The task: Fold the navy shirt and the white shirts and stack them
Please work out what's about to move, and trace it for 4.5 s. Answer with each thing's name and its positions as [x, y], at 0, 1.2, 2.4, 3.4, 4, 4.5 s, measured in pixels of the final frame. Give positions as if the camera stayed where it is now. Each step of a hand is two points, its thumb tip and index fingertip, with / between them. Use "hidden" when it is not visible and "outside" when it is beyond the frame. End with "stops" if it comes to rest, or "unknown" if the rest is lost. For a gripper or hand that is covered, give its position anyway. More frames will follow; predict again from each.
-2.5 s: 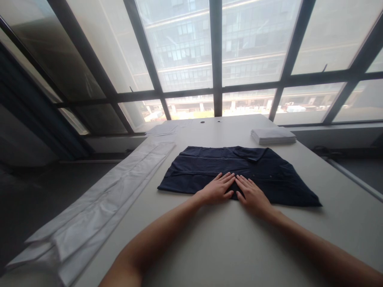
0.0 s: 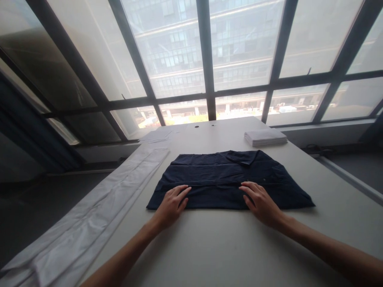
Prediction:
navy shirt: [227, 180] [225, 178] [225, 176] [224, 185] [227, 186] [219, 186]
left hand: [188, 198]/[193, 188] [179, 159]/[180, 155] [179, 156]/[180, 156] [230, 173]/[229, 162] [188, 168]/[188, 162] [233, 173]/[231, 165]
right hand: [246, 195]/[238, 188] [260, 151]/[257, 148] [266, 154]/[262, 154] [225, 168]/[225, 160] [225, 167]/[225, 160] [243, 159]/[241, 153]

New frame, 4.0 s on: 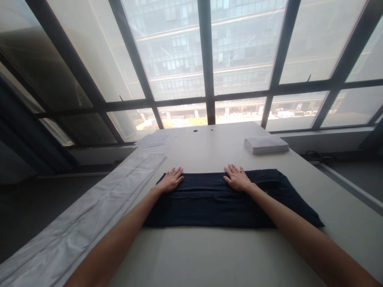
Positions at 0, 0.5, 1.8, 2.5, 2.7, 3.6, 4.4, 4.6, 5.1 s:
navy shirt: [226, 199] [218, 199] [226, 198] [223, 200] stops
left hand: [184, 176]/[185, 169] [232, 184]/[231, 174] [170, 180]/[170, 174] [245, 192]/[240, 179] [242, 191]/[241, 181] stops
right hand: [224, 177]/[224, 168] [243, 168]/[241, 161] [248, 173]/[248, 167] [248, 173]/[249, 167] [248, 172]/[249, 166] [252, 171]/[253, 168] stops

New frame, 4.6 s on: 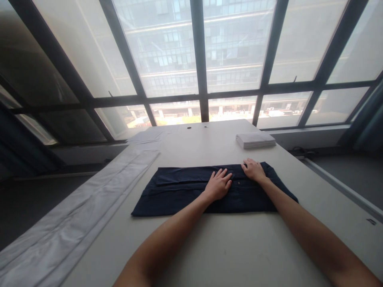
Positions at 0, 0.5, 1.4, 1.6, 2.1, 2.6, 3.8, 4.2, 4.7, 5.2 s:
navy shirt: [214, 190] [214, 190] [211, 189] [212, 190] [210, 189] [196, 191] [192, 189] [195, 189] stops
right hand: [242, 165]/[243, 161] [243, 165]/[243, 161] [275, 175]/[277, 178] [275, 176]/[280, 179] [274, 171]/[272, 166] [244, 167]/[244, 161] [233, 202]/[226, 186] [231, 172]/[231, 163] [231, 182]/[229, 172] [226, 200]/[225, 181]

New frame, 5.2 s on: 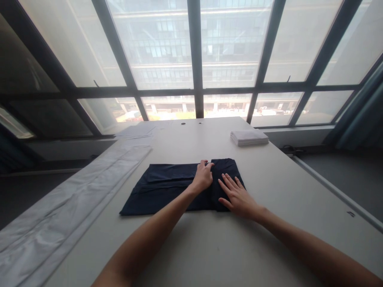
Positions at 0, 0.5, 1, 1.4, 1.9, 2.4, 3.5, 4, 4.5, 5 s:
left hand: [212, 173]/[216, 164] [221, 178]/[218, 167] [211, 168]/[210, 164] [211, 171]/[212, 166] [220, 178]/[220, 167] stops
right hand: [220, 198]/[219, 178] [231, 165]/[229, 157] [238, 159]/[235, 155] [227, 166]/[227, 160] [220, 170]/[221, 163] [220, 176]/[220, 166] [234, 154]/[223, 156] [232, 167]/[229, 162] [225, 177]/[224, 169] [225, 177]/[224, 170]

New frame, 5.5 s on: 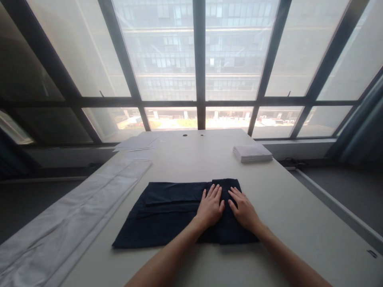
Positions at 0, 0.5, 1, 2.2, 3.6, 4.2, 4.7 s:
navy shirt: [190, 213] [189, 214] [188, 214] [197, 218] [208, 212] stops
left hand: [224, 202]/[222, 188] [224, 201]/[222, 188] [223, 202]/[222, 188] [140, 206]/[134, 212] [189, 191]/[187, 181] [190, 207]/[191, 193] [200, 198]/[201, 186]

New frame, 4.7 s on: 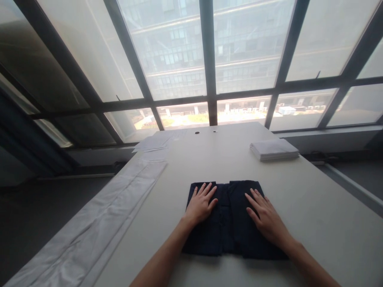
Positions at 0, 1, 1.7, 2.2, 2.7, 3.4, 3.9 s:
left hand: [219, 200]/[219, 187] [221, 205]/[222, 193] [221, 205]/[223, 193] [221, 204]/[223, 192] [221, 204]/[224, 192] [234, 199]/[231, 185] [237, 201]/[234, 185]
right hand: [249, 208]/[246, 193] [249, 211]/[245, 197] [249, 211]/[245, 197] [250, 211]/[245, 197] [250, 211]/[245, 197] [254, 208]/[250, 194] [262, 203]/[259, 191]

